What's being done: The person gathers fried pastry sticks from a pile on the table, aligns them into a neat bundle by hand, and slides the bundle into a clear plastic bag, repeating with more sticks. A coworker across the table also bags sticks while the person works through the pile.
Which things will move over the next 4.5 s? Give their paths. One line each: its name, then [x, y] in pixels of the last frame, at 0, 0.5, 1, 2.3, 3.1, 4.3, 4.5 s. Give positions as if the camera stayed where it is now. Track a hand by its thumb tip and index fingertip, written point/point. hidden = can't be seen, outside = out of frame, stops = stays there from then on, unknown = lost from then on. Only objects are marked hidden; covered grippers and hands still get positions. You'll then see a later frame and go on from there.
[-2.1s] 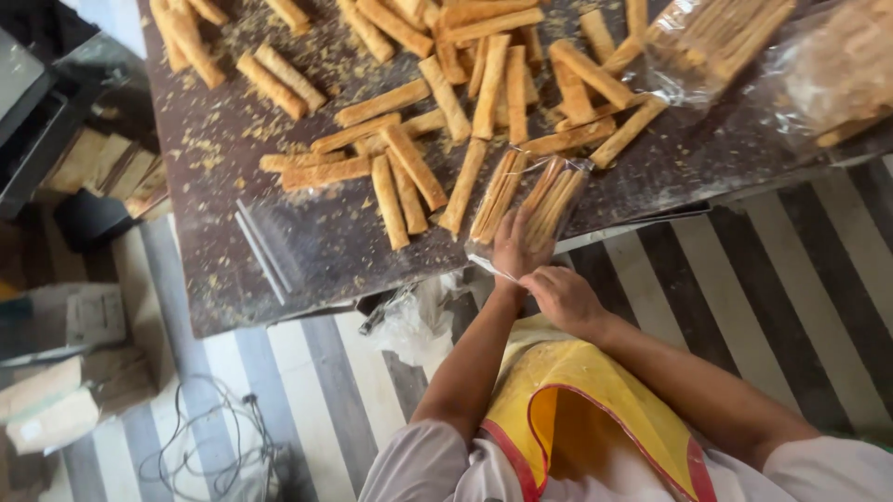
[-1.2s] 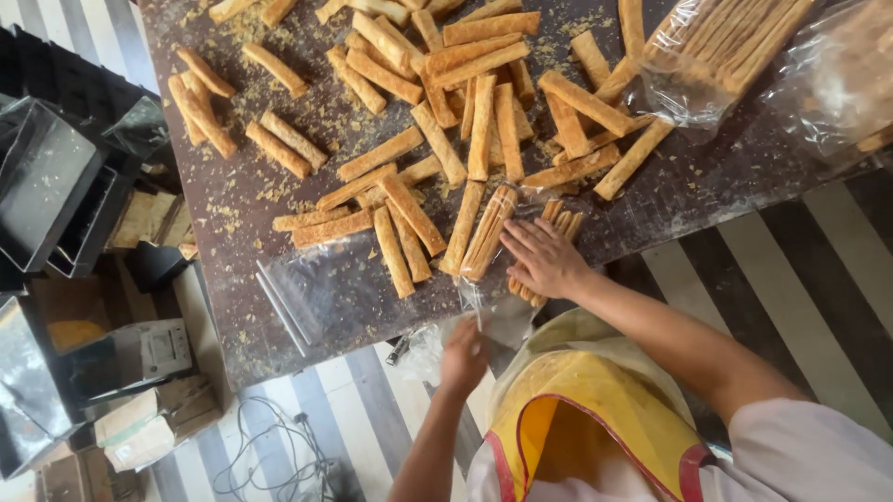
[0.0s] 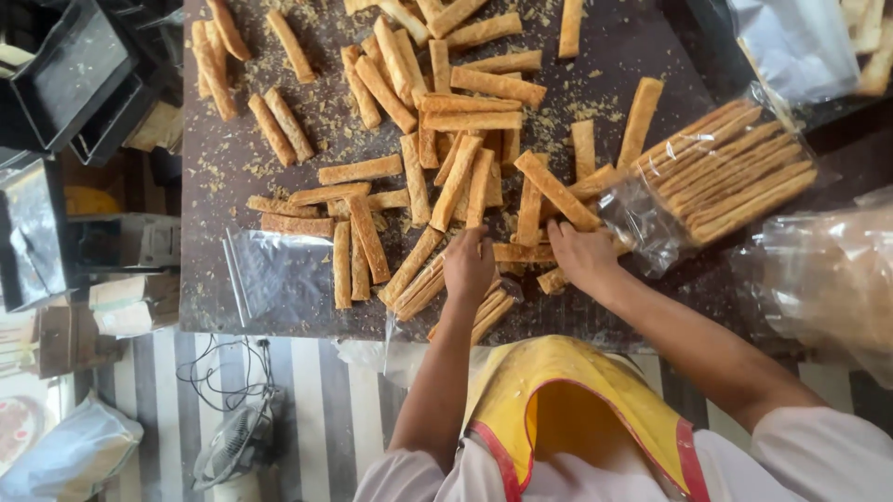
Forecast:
small bundle of pastry sticks: hidden [583, 240] [601, 248] [620, 248] [612, 241] [597, 217] [542, 226]
left hand: [488, 237]/[484, 228] [485, 222]/[476, 204] [527, 245]/[521, 233] [465, 138]/[470, 115] [535, 98]/[525, 95] [482, 159]/[481, 146] [512, 260]/[511, 233]
right hand: [569, 247]/[556, 218] [586, 260]/[590, 238] [600, 261]/[606, 237] [624, 271]/[634, 229] [615, 263]/[628, 222] [588, 246]/[586, 220] [547, 248]/[550, 221]

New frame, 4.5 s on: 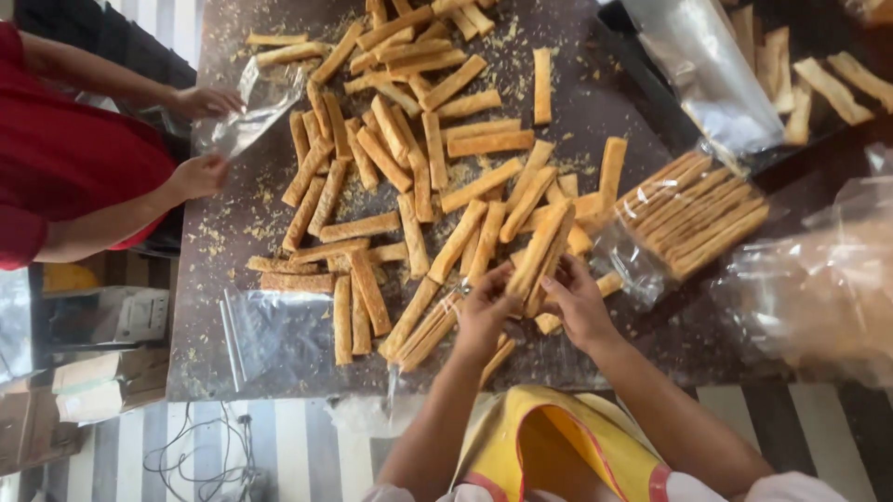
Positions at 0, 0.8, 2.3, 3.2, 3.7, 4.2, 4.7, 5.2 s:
clear plastic bag of pastry sticks: [440, 339] [440, 339] [461, 342] [529, 307] [743, 228] [742, 239] stops
small bundle of pastry sticks: [540, 258] [434, 372] hidden hidden hidden hidden hidden hidden
left hand: [516, 292]/[510, 267] [430, 434]/[403, 396] [432, 378]/[434, 374] [467, 343]/[474, 332] [689, 242]/[690, 246] [525, 395]/[525, 394] [521, 458]/[516, 457] [493, 406]/[488, 394]
right hand: [548, 277]/[547, 253] [426, 404]/[444, 369] [428, 386]/[424, 347] [643, 402]/[641, 380] [776, 320]/[776, 303] [731, 98]/[736, 97] [693, 11]/[699, 5] [666, 167]/[675, 160]

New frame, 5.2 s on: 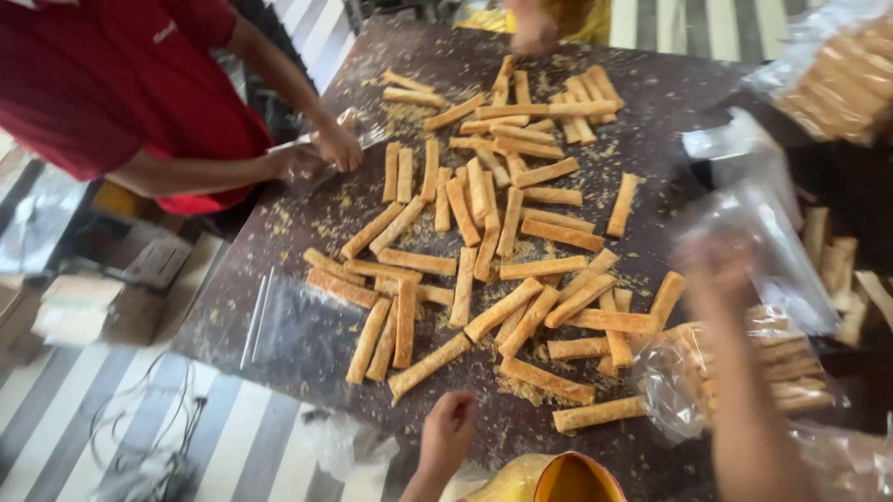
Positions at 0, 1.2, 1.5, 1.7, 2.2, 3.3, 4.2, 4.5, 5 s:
clear plastic bag: [726, 230] [507, 385] [512, 365] [509, 369] [491, 398] [529, 396] [515, 370] stops
thick bundle of pastry sticks: hidden hidden hidden hidden hidden [506, 247] [438, 246] [470, 219] [528, 271]
left hand: [472, 409]/[471, 397] [483, 385]/[492, 372] [474, 377]/[476, 351] [487, 410]/[499, 400] [471, 475]/[474, 448] [496, 276]/[493, 255] [439, 265]/[433, 247] [457, 239]/[452, 225] [494, 212]/[486, 213]
right hand: [699, 257]/[707, 255] [531, 403]/[535, 386] [521, 402]/[514, 390] [494, 398]/[496, 388] [531, 396]/[530, 386] [544, 402]/[546, 388] [479, 192]/[493, 170] [486, 228]/[485, 225] [517, 277]/[518, 277]

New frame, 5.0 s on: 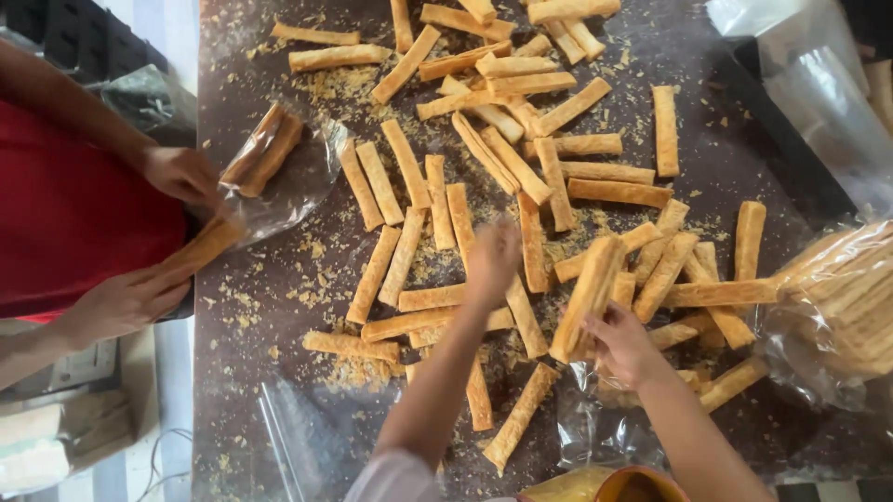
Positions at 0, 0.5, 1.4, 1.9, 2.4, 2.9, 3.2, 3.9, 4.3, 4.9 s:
thick bundle of pastry sticks: [587, 297] [610, 352] [631, 382] [541, 454] [543, 407] [545, 403] [565, 408] [555, 407] [551, 410] outside
left hand: [524, 235]/[508, 234] [504, 178]/[490, 172] [465, 292]/[451, 263] [479, 427]/[478, 382] [525, 423]/[508, 382] [519, 442]/[496, 392] [544, 462]/[531, 410] [579, 501]/[514, 434] outside/[534, 453] outside
right hand: [582, 315]/[572, 303] [610, 372]/[605, 351] [632, 426]/[618, 385] outside/[542, 455] [562, 451]/[541, 423] [580, 459]/[558, 427] [589, 443]/[574, 411] [570, 445]/[559, 414] [555, 466]/[549, 425] [647, 498]/[654, 457]

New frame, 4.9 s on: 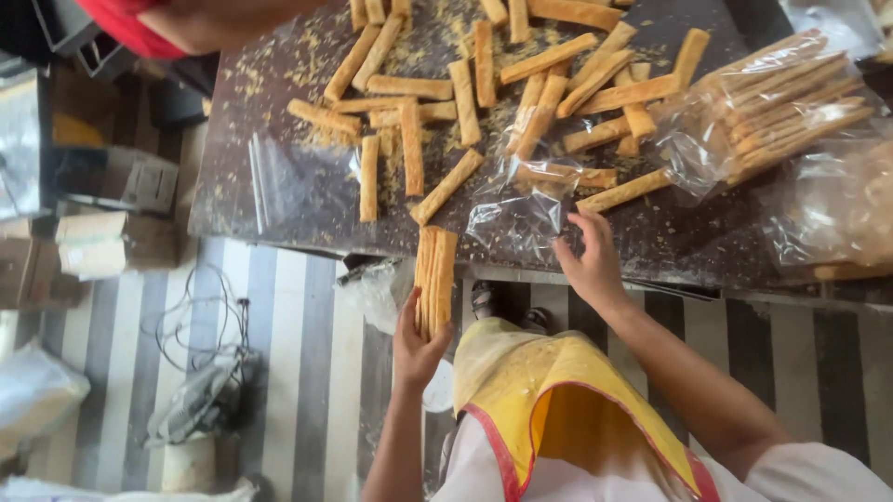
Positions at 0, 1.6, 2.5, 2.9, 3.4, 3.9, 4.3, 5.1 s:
clear plastic bag: [523, 216] [497, 246] [493, 225] [475, 217] stops
thick bundle of pastry sticks: [434, 282] [504, 225] [476, 212] stops
bundle of pastry sticks: hidden hidden hidden [412, 142] [369, 174] [385, 174] [383, 180] [442, 212]
left hand: [447, 320]/[417, 288] [509, 261]/[501, 234] [469, 300]/[477, 287] [435, 172]/[402, 142] [373, 192]/[359, 174] [401, 201]/[365, 178] [397, 209]/[367, 190] [452, 230]/[448, 217]
right hand: [549, 243]/[562, 218] [505, 321]/[496, 306] [531, 253]/[547, 215] [532, 249]/[548, 214] [531, 249]/[546, 218] [554, 225]/[566, 209] [620, 154]/[630, 133] [613, 157]/[601, 143]

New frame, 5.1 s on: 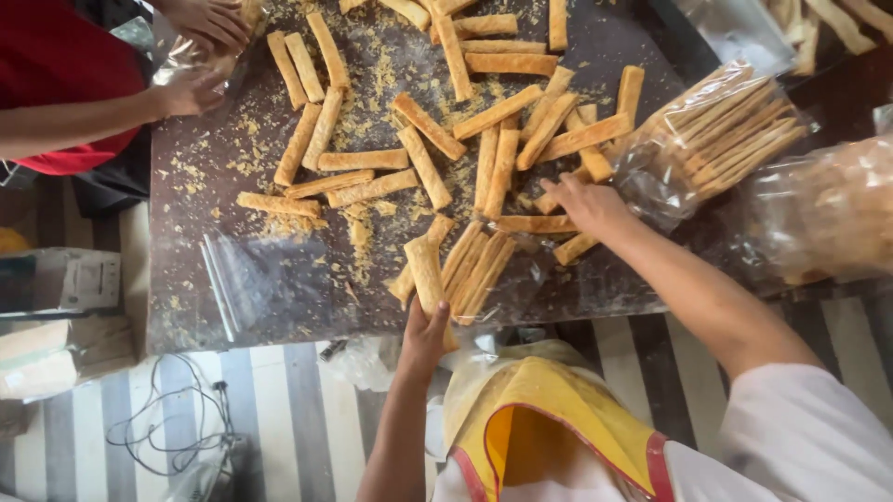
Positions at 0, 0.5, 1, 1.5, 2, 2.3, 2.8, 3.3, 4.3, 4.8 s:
clear plastic bag: [474, 279] [474, 279] [474, 279] [474, 279] [474, 279] [474, 279] [449, 297] [456, 296] [478, 301] [468, 284]
bundle of pastry sticks: [428, 283] [490, 297] [547, 283] [540, 294] [504, 308] [471, 336] [375, 376] [441, 371] [501, 312] hidden
left hand: [444, 302]/[434, 285] [491, 311]/[496, 293] [548, 304]/[552, 270] [549, 319]/[530, 284] [501, 363]/[486, 322] [447, 375]/[442, 341] [382, 423]/[352, 383] [429, 406]/[421, 366] [451, 332]/[459, 329] [412, 309]/[421, 303]
right hand: [579, 196]/[565, 184] [571, 248]/[578, 228] [592, 312]/[583, 308] [569, 314]/[558, 271] [500, 307]/[485, 298] [473, 320]/[453, 305] [425, 381]/[430, 352] [461, 384]/[465, 382] [456, 385]/[453, 377] [436, 333]/[434, 287]

